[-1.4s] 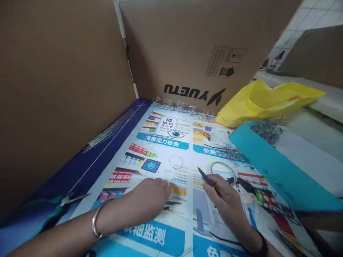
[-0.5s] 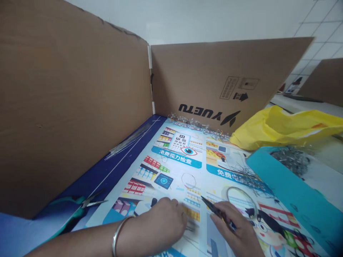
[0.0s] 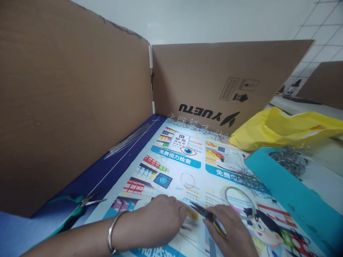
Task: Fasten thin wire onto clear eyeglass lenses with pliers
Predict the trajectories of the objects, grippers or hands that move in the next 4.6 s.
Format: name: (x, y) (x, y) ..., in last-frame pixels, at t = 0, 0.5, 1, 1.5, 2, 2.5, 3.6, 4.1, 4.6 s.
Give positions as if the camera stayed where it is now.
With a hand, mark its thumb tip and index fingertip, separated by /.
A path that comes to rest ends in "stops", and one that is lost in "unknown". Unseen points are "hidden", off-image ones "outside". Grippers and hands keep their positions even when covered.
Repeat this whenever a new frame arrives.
yellow-handled needle-nose pliers: (208, 216) (205, 223) (205, 224) (203, 222) (205, 222) (204, 221) (213, 198) (212, 203) (211, 204)
small clear lens with thin wire: hidden hidden hidden hidden hidden hidden (196, 198) (198, 207) (198, 210)
left hand: (175, 220)/(179, 221) (173, 219)/(174, 223) (173, 220)/(177, 223) (176, 222)/(175, 225) (184, 157)/(183, 158) (184, 158)/(186, 156) (190, 197)/(191, 200) (199, 203)/(193, 206) (202, 209)/(195, 210)
right hand: (208, 220)/(209, 211) (206, 227)/(205, 219) (207, 227)/(205, 219) (206, 226)/(204, 218) (206, 226)/(205, 219) (206, 226)/(204, 220) (202, 199)/(203, 204) (203, 203)/(203, 208) (200, 203)/(201, 212)

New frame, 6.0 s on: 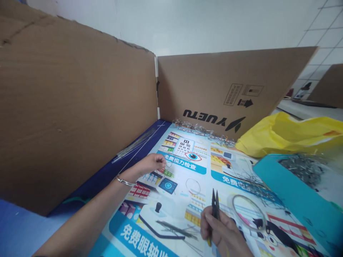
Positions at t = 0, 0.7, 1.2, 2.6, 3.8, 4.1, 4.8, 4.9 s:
yellow-handled needle-nose pliers: (215, 210) (215, 210) (218, 214) (217, 222) (217, 219) (210, 220) (213, 218) (213, 218)
small clear lens with thin wire: (165, 167) (167, 162) (199, 200) (204, 213) (197, 214) (198, 220) (201, 216) (201, 216)
left hand: (165, 167)/(165, 168) (166, 163)/(167, 162) (198, 200)/(195, 202) (206, 209)/(206, 215) (193, 205)/(194, 211) (192, 209)/(192, 217) (203, 210)/(198, 215) (203, 211)/(197, 215)
right hand: (208, 210)/(205, 217) (207, 212)/(205, 219) (207, 216)/(205, 219) (206, 224)/(208, 229) (208, 220)/(206, 225) (200, 223)/(202, 228) (203, 221)/(205, 228) (203, 221)/(204, 228)

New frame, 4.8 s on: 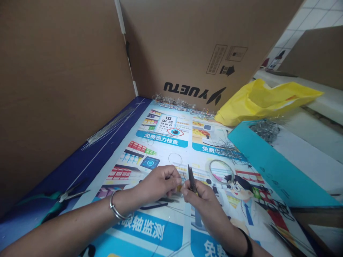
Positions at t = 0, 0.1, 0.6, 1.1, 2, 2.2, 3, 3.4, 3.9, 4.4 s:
yellow-handled needle-nose pliers: (192, 183) (192, 184) (194, 181) (193, 182) (198, 179) (194, 182) (191, 183) (191, 184) (190, 184) (193, 198)
small clear lens with thin wire: (181, 185) (181, 185) (183, 179) (180, 183) (178, 179) (179, 184) (181, 183) (181, 183) (181, 182) (180, 172)
left hand: (183, 180)/(178, 185) (183, 180)/(178, 185) (181, 176)/(180, 179) (180, 176)/(181, 179) (176, 174)/(173, 178) (172, 178)/(172, 183) (184, 178)/(177, 183) (184, 180)/(179, 184) (183, 178)/(178, 184) (179, 170)/(175, 175)
right hand: (183, 188)/(185, 193) (183, 188)/(185, 193) (189, 182)/(186, 188) (185, 187)/(184, 190) (188, 183)/(187, 187) (185, 185)/(184, 190) (182, 190)/(185, 195) (182, 190)/(185, 195) (182, 189)/(184, 195) (193, 198)/(187, 218)

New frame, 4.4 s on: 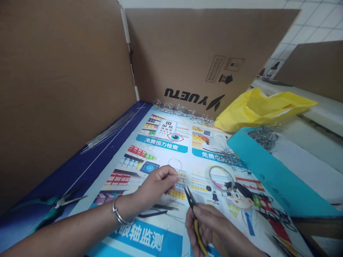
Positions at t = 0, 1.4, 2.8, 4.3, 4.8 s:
yellow-handled needle-nose pliers: (193, 206) (190, 209) (190, 209) (189, 207) (203, 198)
small clear lens with thin wire: (180, 178) (179, 183) (179, 183) (183, 190) (180, 188)
left hand: (179, 176)/(176, 181) (179, 175)/(175, 182) (179, 174)/(176, 183) (175, 191)/(181, 197) (179, 178)/(170, 186)
right hand: (193, 205)/(187, 227) (186, 212)/(186, 231) (186, 212)/(186, 231) (185, 211)/(186, 233) (202, 196)/(202, 192)

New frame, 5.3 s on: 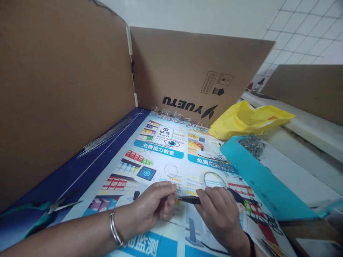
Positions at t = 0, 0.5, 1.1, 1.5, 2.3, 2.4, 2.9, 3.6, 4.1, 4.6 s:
yellow-handled needle-nose pliers: (195, 201) (196, 201) (194, 201) (194, 200) (192, 204) (191, 205) (191, 204) (191, 204) (189, 214) (192, 218)
small clear lens with thin wire: (177, 193) (178, 195) (174, 192) (175, 192) (174, 194) (173, 194) (172, 194) (173, 194) (174, 203) (176, 207)
left hand: (177, 185)/(173, 196) (177, 188)/(174, 199) (176, 184)/(169, 195) (175, 183)/(169, 193) (177, 182)/(170, 191) (177, 182)/(169, 191) (176, 182)/(169, 191) (176, 182)/(169, 191) (177, 193)/(173, 203) (179, 205)/(174, 211)
right hand: (197, 199)/(197, 193) (199, 199)/(197, 192) (198, 198)/(196, 195) (198, 198)/(195, 193) (196, 201)/(193, 199) (196, 201)/(193, 198) (197, 201)/(193, 197) (196, 201)/(193, 200) (192, 214)/(195, 218) (192, 222)/(197, 227)

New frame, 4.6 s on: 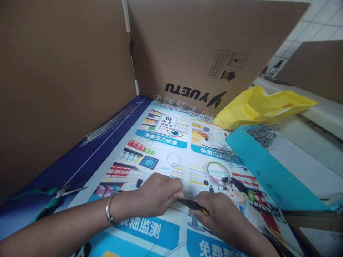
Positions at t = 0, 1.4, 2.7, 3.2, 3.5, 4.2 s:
yellow-handled needle-nose pliers: (194, 206) (193, 194) (192, 197) (191, 198) stops
small clear lens with thin wire: (178, 196) (178, 184) (177, 184) (177, 186) stops
left hand: (182, 195)/(177, 200) (178, 171)/(176, 180) (178, 174)/(175, 182) (179, 176)/(176, 184) stops
right hand: (194, 210)/(199, 214) (196, 194)/(196, 195) (191, 196)/(193, 199) (192, 200)/(195, 202) (192, 200)/(195, 202) (185, 202)/(191, 209)

